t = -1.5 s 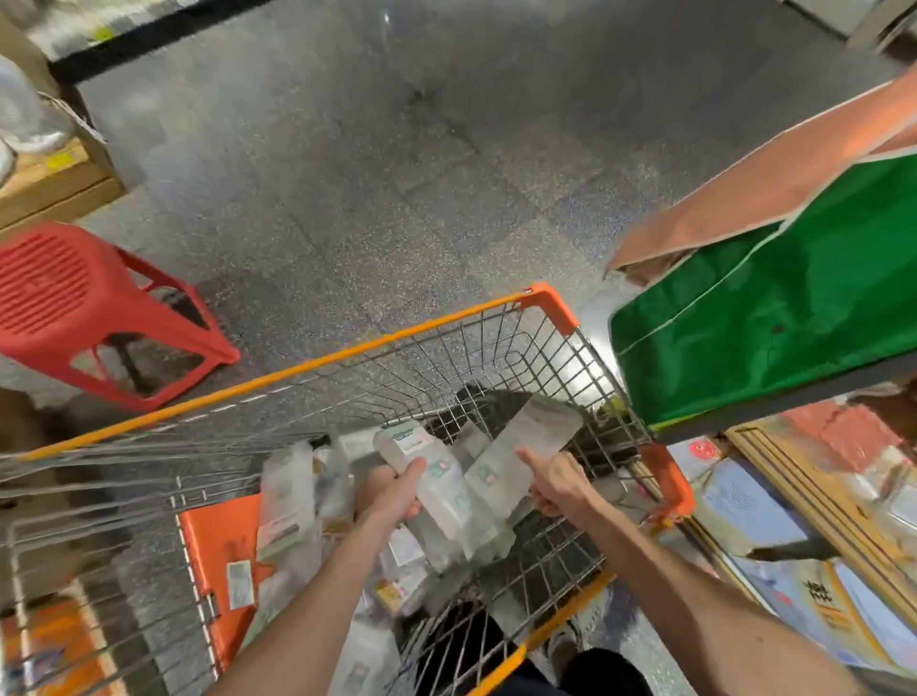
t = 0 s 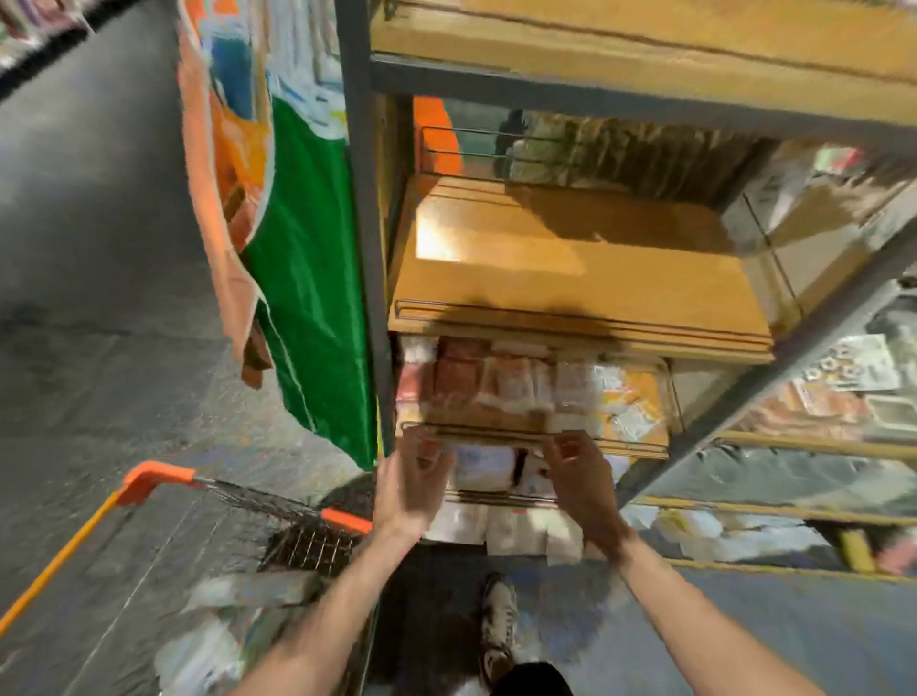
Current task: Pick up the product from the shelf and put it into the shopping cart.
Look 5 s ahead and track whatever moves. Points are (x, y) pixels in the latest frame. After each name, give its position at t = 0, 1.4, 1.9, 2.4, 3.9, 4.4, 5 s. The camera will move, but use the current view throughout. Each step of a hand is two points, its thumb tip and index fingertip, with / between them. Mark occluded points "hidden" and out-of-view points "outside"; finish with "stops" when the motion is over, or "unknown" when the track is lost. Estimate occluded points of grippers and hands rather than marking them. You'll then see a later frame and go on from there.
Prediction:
small clear floss pick box: hidden (524, 413) (207, 687) outside hidden hidden hidden
small clear floss pick box: hidden (615, 426) (250, 646) outside hidden hidden hidden
small clear floss pick box: hidden hidden hidden hidden (585, 425) (592, 424) (572, 394)
left hand: (451, 453)/(439, 444) (530, 428)/(520, 411) (235, 687)/(213, 658) outside (555, 447)/(544, 431) (573, 422)/(573, 402) (564, 390)/(545, 396)
right hand: (543, 440)/(550, 447) (598, 452)/(618, 424) outside/(258, 631) outside (619, 415)/(627, 410) (609, 394)/(626, 390) (610, 414)/(622, 410)

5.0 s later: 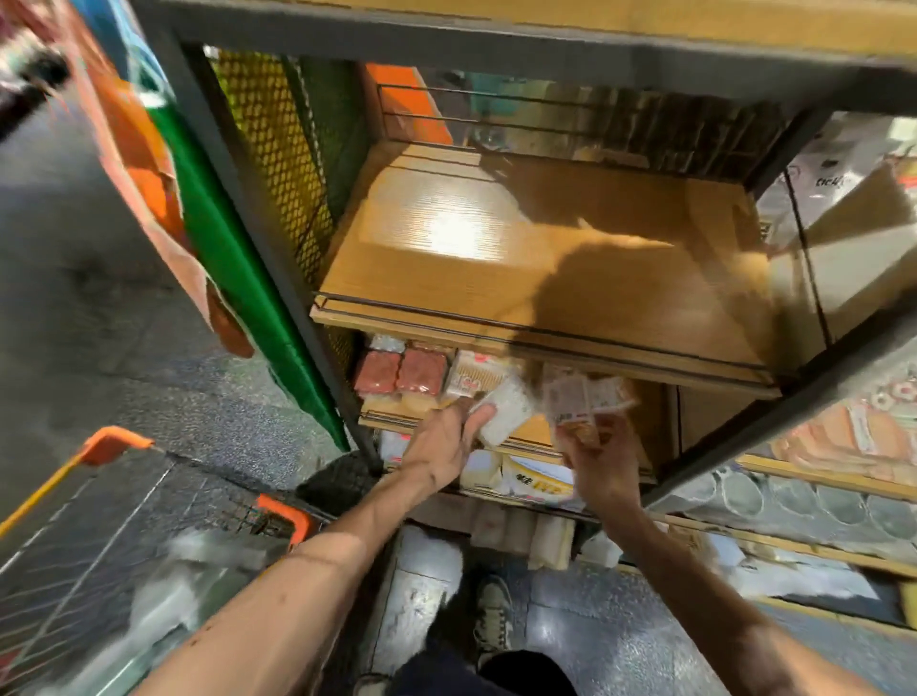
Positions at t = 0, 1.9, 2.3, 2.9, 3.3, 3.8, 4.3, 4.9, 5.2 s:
small clear floss pick box: (507, 387) (507, 387) (507, 387) (510, 387) (512, 383) (402, 436) outside outside outside
small clear floss pick box: (543, 387) (543, 387) (543, 387) (548, 385) (549, 384) (457, 430) outside outside outside
left hand: (491, 405)/(481, 406) outside (291, 575)/(286, 559) (494, 419)/(494, 405) (515, 400)/(495, 384) (393, 448)/(380, 439) outside outside outside
right hand: (556, 431)/(576, 426) outside (407, 559)/(407, 550) (542, 385)/(573, 388) (530, 389)/(558, 387) (441, 463)/(460, 417) outside outside outside

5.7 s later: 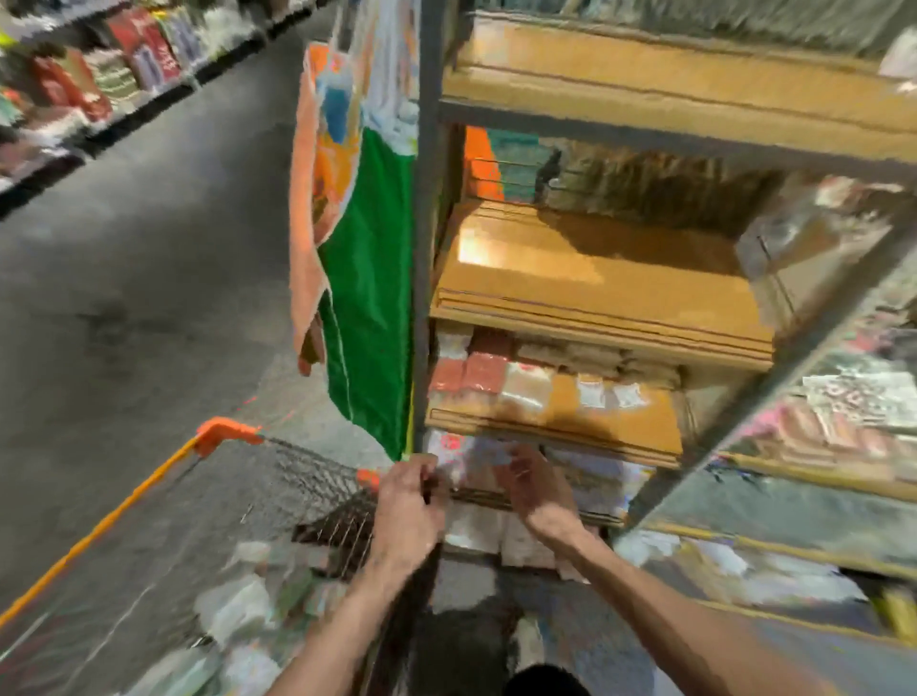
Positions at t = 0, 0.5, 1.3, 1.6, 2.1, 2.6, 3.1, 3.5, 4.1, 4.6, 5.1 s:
small clear floss pick box: hidden hidden hidden hidden hidden outside outside outside outside outside (232, 556)
small clear floss pick box: hidden hidden hidden hidden hidden outside outside outside outside (134, 678) (363, 517)
small clear floss pick box: (592, 392) (613, 392) (604, 403) (549, 399) (235, 651) outside outside stops
small clear floss pick box: (629, 396) (645, 406) (634, 420) (591, 417) (312, 585) outside hidden hidden hidden hidden hidden
left hand: (437, 488)/(436, 469) (632, 413)/(618, 416) (596, 413)/(603, 381) (575, 413)/(550, 384) outside/(194, 654) outside outside outside outside outside (323, 589)/(246, 502)
right hand: (499, 465)/(501, 464) (656, 413)/(672, 407) (636, 419)/(655, 405) (596, 430)/(615, 418) (276, 680)/(311, 610) outside outside/(202, 681) outside/(191, 686) outside outside/(149, 642) (344, 530)/(374, 459)

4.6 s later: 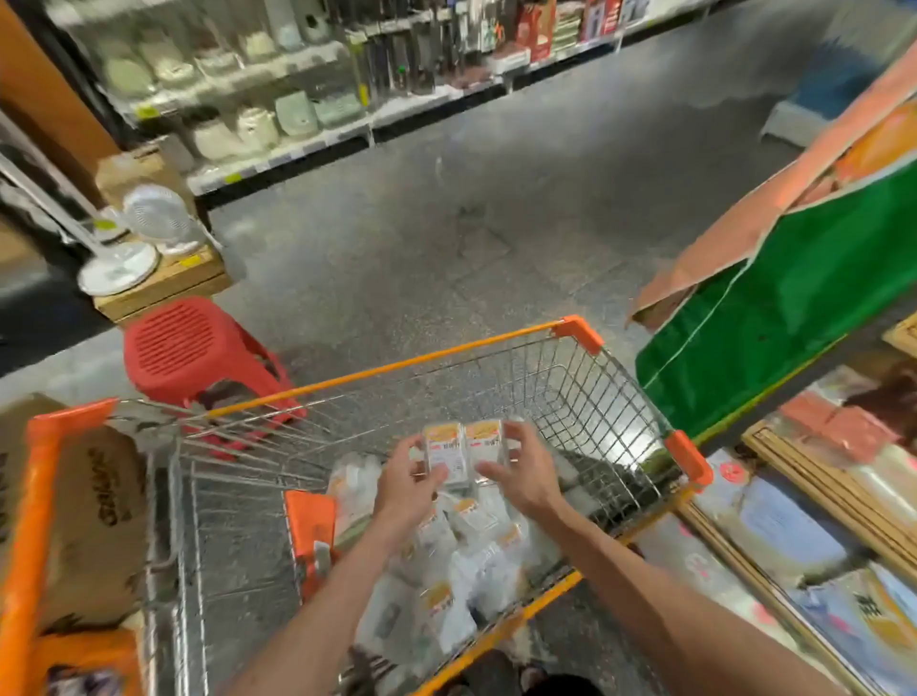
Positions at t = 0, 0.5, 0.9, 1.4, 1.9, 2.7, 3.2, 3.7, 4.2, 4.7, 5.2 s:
small clear floss pick box: (446, 452) (860, 387) outside outside outside outside stops
small clear floss pick box: (486, 448) (879, 398) outside outside outside outside stops
small clear floss pick box: (446, 611) (446, 611) (446, 611) (446, 611) (446, 611) (446, 611) (446, 611) (446, 611) (441, 608) (426, 512) (672, 311)
small clear floss pick box: hidden hidden hidden hidden hidden hidden hidden hidden (432, 523) (487, 486) (745, 320)
left hand: (444, 470)/(425, 441) (874, 499)/outside unknown
right hand: (473, 469)/(495, 433) outside unknown

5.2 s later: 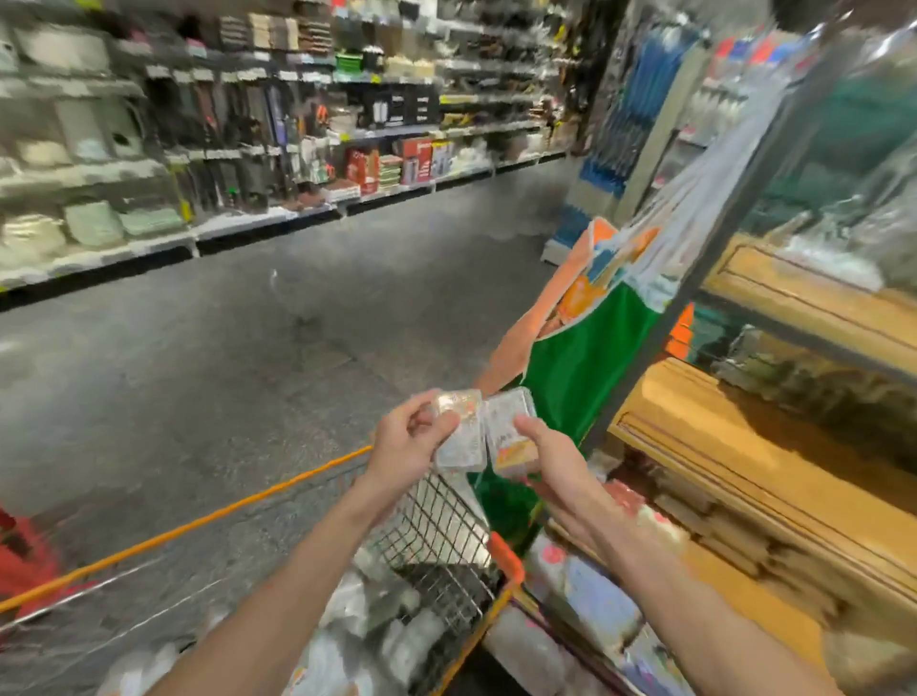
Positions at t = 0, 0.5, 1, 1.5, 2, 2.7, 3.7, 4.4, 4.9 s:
small clear floss pick box: (458, 429) (884, 281) outside outside outside hidden hidden hidden (910, 289)
small clear floss pick box: (510, 431) outside outside outside outside hidden hidden hidden outside
small clear floss pick box: hidden hidden hidden hidden hidden hidden (317, 653) (367, 547) (685, 451)
clear container pack with green and white label: hidden hidden hidden hidden hidden hidden outside (257, 617) (609, 454)
left hand: (454, 419)/(451, 399) outside/(903, 223) outside outside outside (559, 354)/(533, 329) outside (224, 633)/(197, 632) (584, 488)/(564, 459)
right hand: (511, 422)/(494, 437) outside outside outside outside (601, 394)/(592, 371) (314, 663)/(341, 647) (357, 575)/(358, 567) (671, 458)/(684, 452)

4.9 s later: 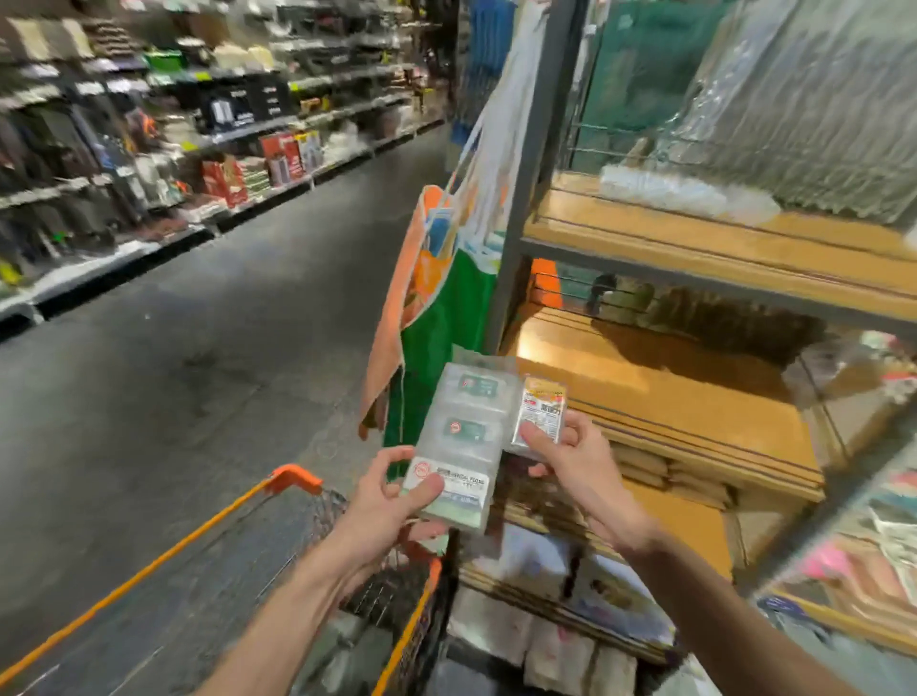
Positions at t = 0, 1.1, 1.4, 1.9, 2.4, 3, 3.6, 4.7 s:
small clear floss pick box: (540, 415) (722, 380) (708, 373) outside (873, 208) outside hidden hidden
clear container pack with green and white label: (463, 442) (578, 341) (566, 352) stops
left hand: (441, 487)/(424, 460) (590, 337)/(556, 335) (701, 384)/(714, 347) outside (867, 220)/(853, 195) (884, 148)/(888, 119) (271, 544)/(256, 537) outside
right hand: (523, 428)/(539, 416) (712, 382)/(727, 378) (705, 379)/(738, 360) outside (876, 202)/(898, 203) outside (352, 514)/(353, 482) outside

